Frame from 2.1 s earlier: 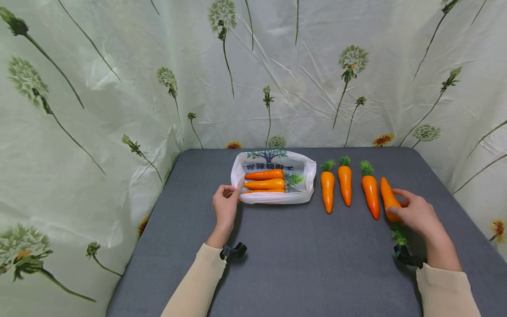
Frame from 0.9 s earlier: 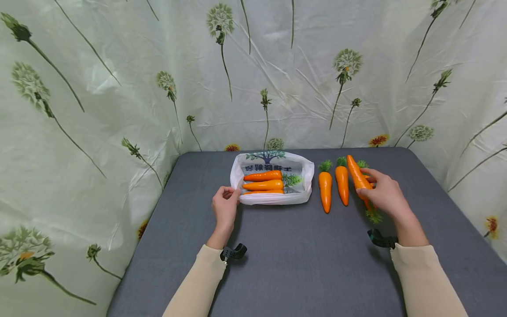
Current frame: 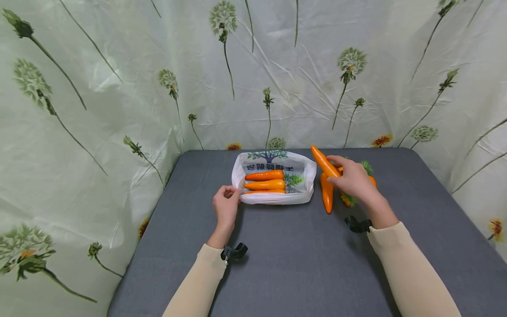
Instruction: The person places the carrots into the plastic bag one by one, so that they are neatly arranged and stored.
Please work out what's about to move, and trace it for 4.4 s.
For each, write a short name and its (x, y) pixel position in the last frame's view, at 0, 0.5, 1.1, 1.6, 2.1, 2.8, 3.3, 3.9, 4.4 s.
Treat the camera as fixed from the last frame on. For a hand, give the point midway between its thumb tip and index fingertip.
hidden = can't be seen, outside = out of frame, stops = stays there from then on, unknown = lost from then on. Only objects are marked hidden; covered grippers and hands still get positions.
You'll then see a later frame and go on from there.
orange carrot with green top: (327, 166) (313, 159) (295, 156) (280, 157) (266, 159) (262, 162) (261, 164) (262, 167) (265, 166)
right hand: (327, 168) (315, 162) (297, 159) (285, 160) (272, 161) (268, 162) (267, 163) (267, 163) (271, 156)

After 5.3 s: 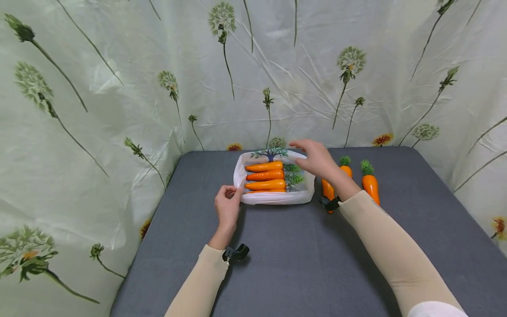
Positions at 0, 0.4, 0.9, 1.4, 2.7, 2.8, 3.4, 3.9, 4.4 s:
orange carrot with green top: (372, 189) (372, 189) (372, 189) (370, 189) (371, 189) (371, 188) (366, 182) (356, 176) (332, 169)
right hand: (289, 152) (310, 156) (342, 169) (365, 182) (373, 188) (373, 188) (369, 184) (359, 179) (334, 172)

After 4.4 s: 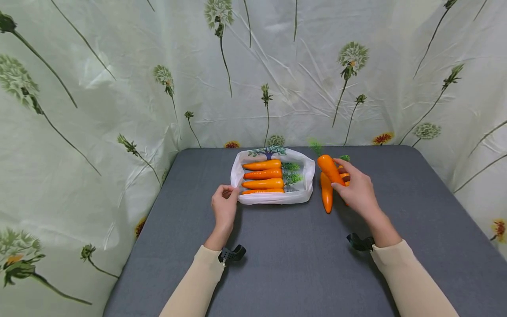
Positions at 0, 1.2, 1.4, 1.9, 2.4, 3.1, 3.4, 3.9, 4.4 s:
orange carrot with green top: (332, 172) (281, 169) (275, 172) (268, 180) (269, 182) (264, 184) (270, 184) stops
right hand: (333, 172) (281, 170) (276, 174) (271, 179) (271, 180) (264, 182) (266, 178) (306, 163) (338, 168)

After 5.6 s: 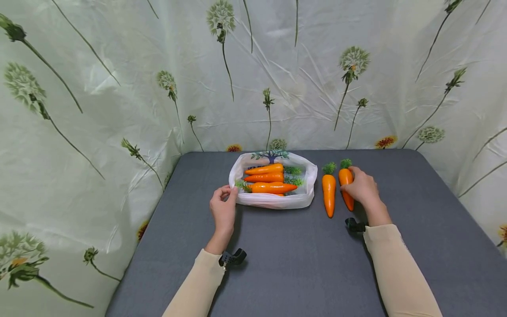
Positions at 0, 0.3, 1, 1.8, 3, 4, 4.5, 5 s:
orange carrot with green top: (347, 188) (347, 185) (336, 176) (303, 161) (270, 169) (263, 177) (264, 178) (271, 177)
right hand: (346, 177) (345, 174) (334, 166) (300, 158) (268, 167) (263, 175) (263, 170) (274, 165)

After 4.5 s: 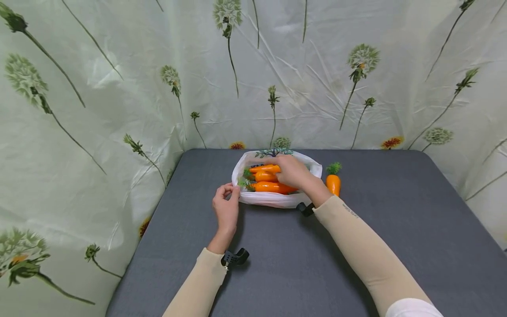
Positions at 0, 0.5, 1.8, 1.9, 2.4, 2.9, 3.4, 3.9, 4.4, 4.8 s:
orange carrot with green top: (334, 185) (334, 185) (334, 185) (340, 200) (338, 198) (337, 199) (339, 196) (343, 190) (337, 183) (330, 176)
right hand: (267, 169) (279, 164) (326, 171) (327, 173) (329, 180) (330, 182) (333, 180) (337, 171) (329, 164) (321, 158)

